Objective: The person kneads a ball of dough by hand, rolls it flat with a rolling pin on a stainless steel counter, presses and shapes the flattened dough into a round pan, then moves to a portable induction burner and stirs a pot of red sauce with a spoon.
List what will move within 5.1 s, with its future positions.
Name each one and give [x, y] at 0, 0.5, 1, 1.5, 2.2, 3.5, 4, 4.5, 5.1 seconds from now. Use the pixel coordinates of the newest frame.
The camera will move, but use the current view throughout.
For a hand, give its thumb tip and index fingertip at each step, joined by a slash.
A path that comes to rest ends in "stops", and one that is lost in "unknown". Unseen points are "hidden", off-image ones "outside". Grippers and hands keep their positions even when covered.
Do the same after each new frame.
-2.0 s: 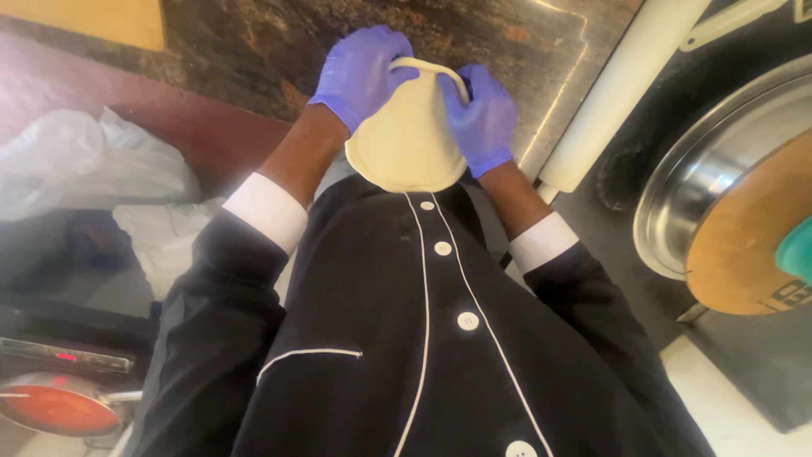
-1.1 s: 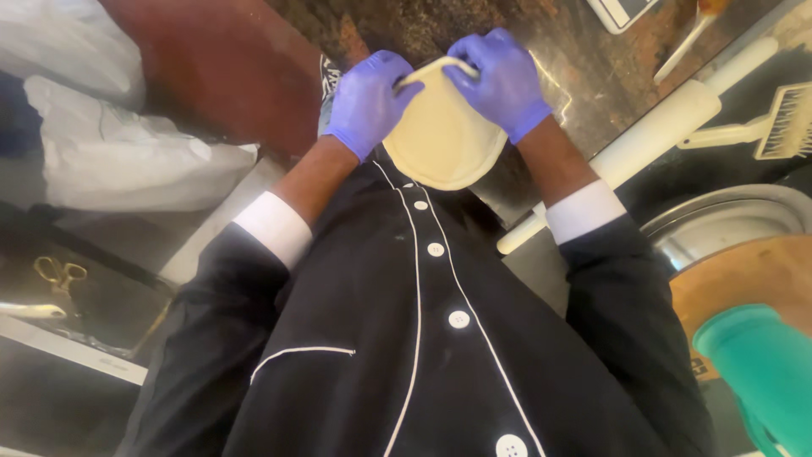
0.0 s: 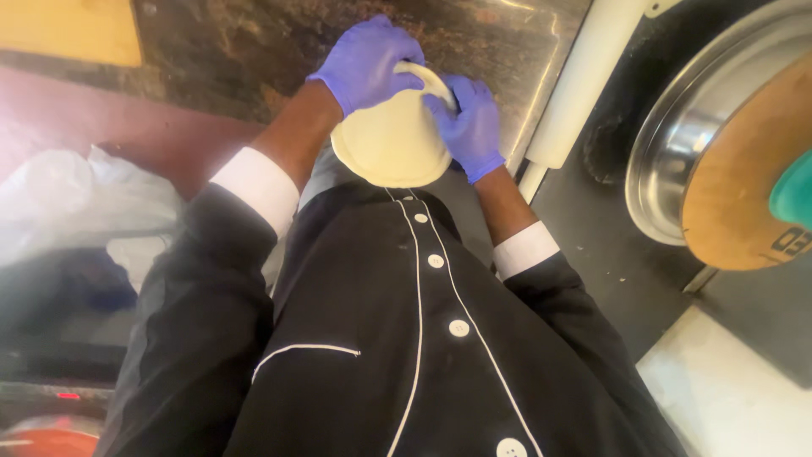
small round flattened dough: [393, 127] [401, 121] [406, 121] [404, 116] [392, 108] [393, 112] [393, 112] [395, 113] [390, 117]
left hand: [418, 86]/[414, 67] [414, 63]/[408, 37] [424, 132]/[445, 89] [423, 153]/[447, 99] [418, 131]/[414, 69] [418, 139]/[443, 97] [420, 137]/[442, 96] [416, 135]/[440, 93] [385, 84]/[385, 32]
right hand: [434, 96]/[446, 83] [452, 117]/[480, 99] [456, 129]/[468, 130] [443, 120]/[455, 126] [463, 156]/[459, 154] [437, 133]/[450, 138] [432, 131]/[449, 138] [480, 168]/[488, 170] [411, 79]/[418, 47]

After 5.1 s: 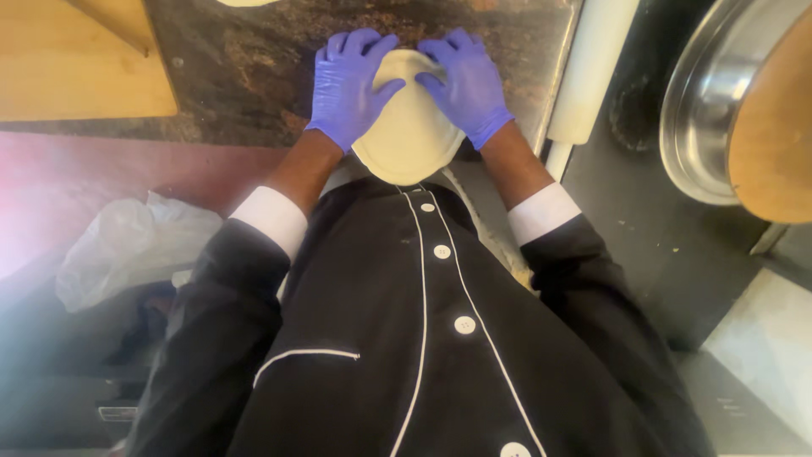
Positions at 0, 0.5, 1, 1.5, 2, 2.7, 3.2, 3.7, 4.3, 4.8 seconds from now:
small round flattened dough: [407, 119] [405, 116] [410, 116] [405, 110] [403, 110] [389, 106] [408, 105] stops
white spiked dough docker roller: hidden hidden hidden hidden outside outside outside [559, 42] [420, 172] [424, 159]
left hand: [398, 88]/[392, 39] [399, 55]/[391, 42] [350, 89]/[341, 61] [362, 157]/[346, 147] [380, 148]/[354, 138] [354, 142]/[354, 136] [347, 158]/[376, 142] [338, 152]/[382, 143] [345, 137]/[400, 144] [345, 132]/[408, 147]
right hand: [424, 79]/[426, 47] [425, 53]/[432, 42] [511, 72]/[519, 58] [394, 109]/[373, 86] [380, 117]/[368, 112] [395, 46]/[385, 32] outside outside [427, 195]/[431, 153] [447, 195]/[453, 158]

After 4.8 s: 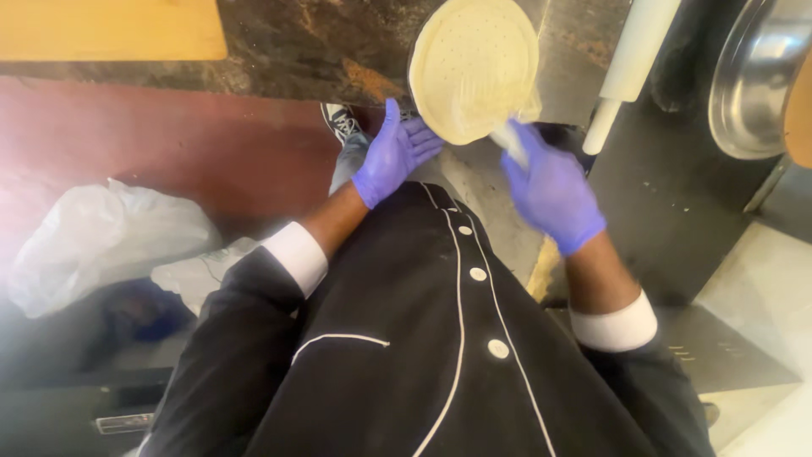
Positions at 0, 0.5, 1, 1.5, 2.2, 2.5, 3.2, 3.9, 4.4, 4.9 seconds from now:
white spiked dough docker roller: [497, 114] [491, 91] [492, 56] [552, 2] outside outside outside outside outside hidden
left hand: [391, 91]/[448, 112] [397, 89]/[461, 114] [405, 80]/[475, 111] [398, 85]/[465, 112] [403, 102]/[444, 127] outside [264, 14]/[292, 2] [220, 11]/[255, 1] [240, 35]/[269, 16] [324, 83]/[341, 68]
right hand: [511, 156]/[518, 116] [486, 125]/[502, 85] [485, 103]/[503, 61] [525, 47]/outside [506, 44]/outside unknown

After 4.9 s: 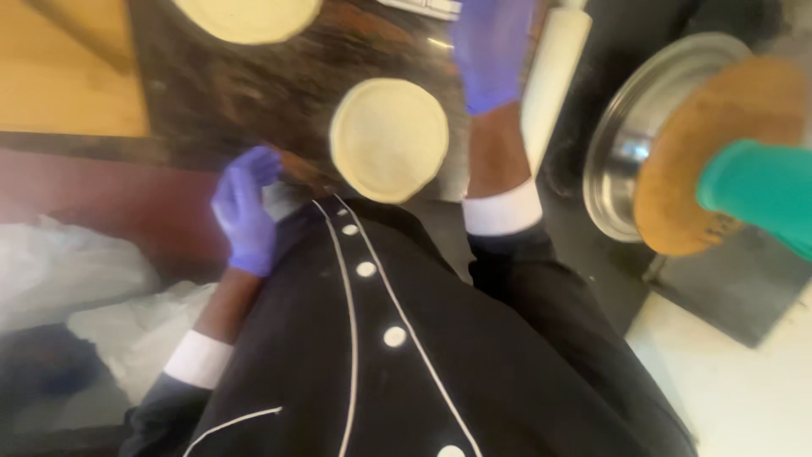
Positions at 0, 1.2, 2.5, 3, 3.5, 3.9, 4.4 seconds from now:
small round flattened dough: [388, 140] [381, 154] [385, 145] [383, 152] [382, 161] [385, 141] [378, 143]
left hand: [244, 165]/[265, 151] [345, 149]/[332, 148] [334, 188]/[345, 172] [355, 170]/[349, 163] [354, 197]/[358, 180] [407, 205]/[400, 178] [410, 184]/[403, 178]

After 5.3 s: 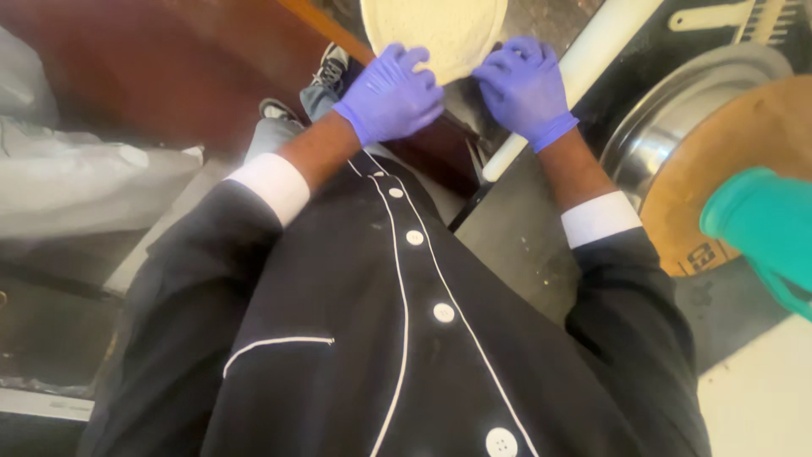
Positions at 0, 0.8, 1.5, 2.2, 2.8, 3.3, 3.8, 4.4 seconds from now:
small round flattened dough: [434, 19] [248, 86] hidden hidden hidden hidden hidden hidden
left hand: [434, 101]/[424, 93] outside outside [13, 320]/[31, 308] [107, 206]/[112, 196] [158, 254]/[154, 244] [188, 346]/[182, 329] [175, 380]/[168, 364]
right hand: [489, 82]/[484, 76] [125, 23]/[110, 13] outside outside outside outside outside outside

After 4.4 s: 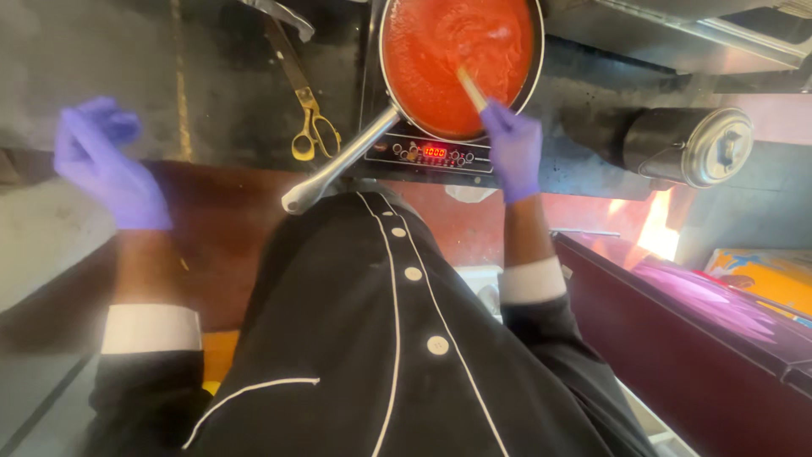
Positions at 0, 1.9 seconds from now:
long stirring spoon: [472, 90] [480, 113]
left hand: [65, 111]/[103, 104] outside

